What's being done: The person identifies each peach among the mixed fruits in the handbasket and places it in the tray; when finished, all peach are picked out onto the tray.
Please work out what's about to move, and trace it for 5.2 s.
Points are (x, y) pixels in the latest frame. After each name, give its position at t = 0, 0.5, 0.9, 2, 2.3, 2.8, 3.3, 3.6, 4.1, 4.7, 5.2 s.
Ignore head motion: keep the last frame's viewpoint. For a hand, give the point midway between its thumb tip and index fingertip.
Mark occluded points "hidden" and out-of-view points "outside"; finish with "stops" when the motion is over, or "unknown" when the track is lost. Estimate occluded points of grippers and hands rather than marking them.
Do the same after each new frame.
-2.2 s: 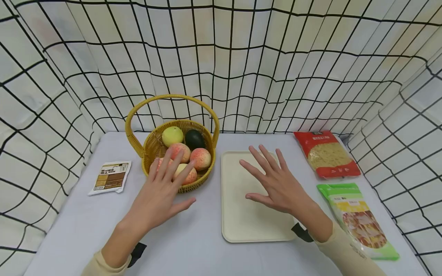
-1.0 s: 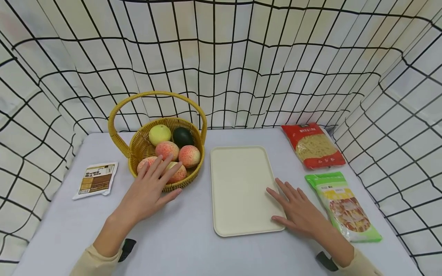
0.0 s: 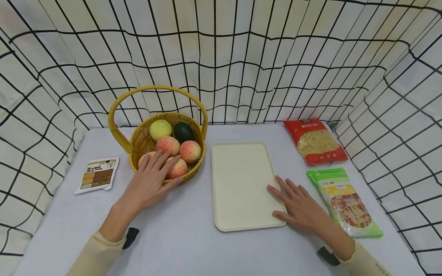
pink and yellow peach: (177, 168) (177, 168) (177, 168) (178, 166) (178, 165) (177, 162) (175, 155) (176, 154) (176, 154) (179, 154) (186, 153)
left hand: (172, 168) (173, 165) (174, 164) (177, 162) (176, 164) (177, 159) (176, 154) (175, 152) (176, 151) (178, 152) (184, 152)

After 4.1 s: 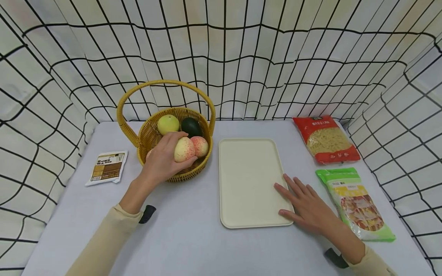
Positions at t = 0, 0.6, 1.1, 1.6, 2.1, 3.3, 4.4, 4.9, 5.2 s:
pink and yellow peach: (184, 150) (186, 149) (193, 149) (201, 150) (216, 151) (232, 159) (238, 164) stops
left hand: (183, 147) (185, 148) (192, 148) (201, 148) (216, 150) (232, 158) (238, 163) stops

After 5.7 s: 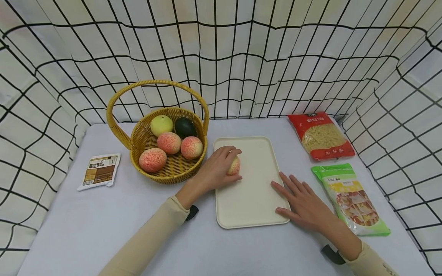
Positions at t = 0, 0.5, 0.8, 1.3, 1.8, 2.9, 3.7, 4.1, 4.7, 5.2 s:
left hand: (233, 164) (232, 165) (231, 164) (231, 165) (231, 162) (211, 152) (188, 150) (173, 151) (164, 150) (158, 151)

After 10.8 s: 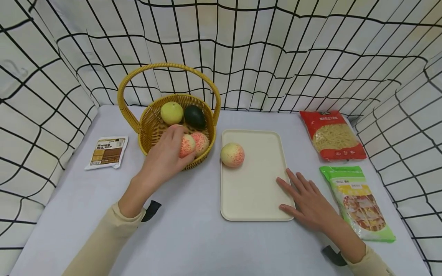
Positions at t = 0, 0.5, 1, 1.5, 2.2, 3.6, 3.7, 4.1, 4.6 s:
pink and yellow peach: (184, 146) (191, 147) (201, 150) (212, 155) (226, 163) (235, 180) (236, 181) (237, 183) (238, 185)
left hand: (182, 144) (190, 145) (200, 147) (211, 153) (225, 162) (234, 180) (235, 181) (236, 182) (236, 185)

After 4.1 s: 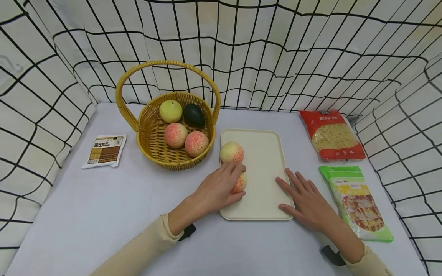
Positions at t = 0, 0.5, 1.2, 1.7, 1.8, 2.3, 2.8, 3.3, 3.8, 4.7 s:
pink and yellow peach: (236, 182) (237, 185) (237, 185) (237, 189) (237, 190) (239, 195) (240, 201) (237, 205) stops
left hand: (235, 182) (236, 184) (236, 185) (238, 188) (239, 189) (242, 191) (243, 192) (242, 191) (240, 188) (235, 180)

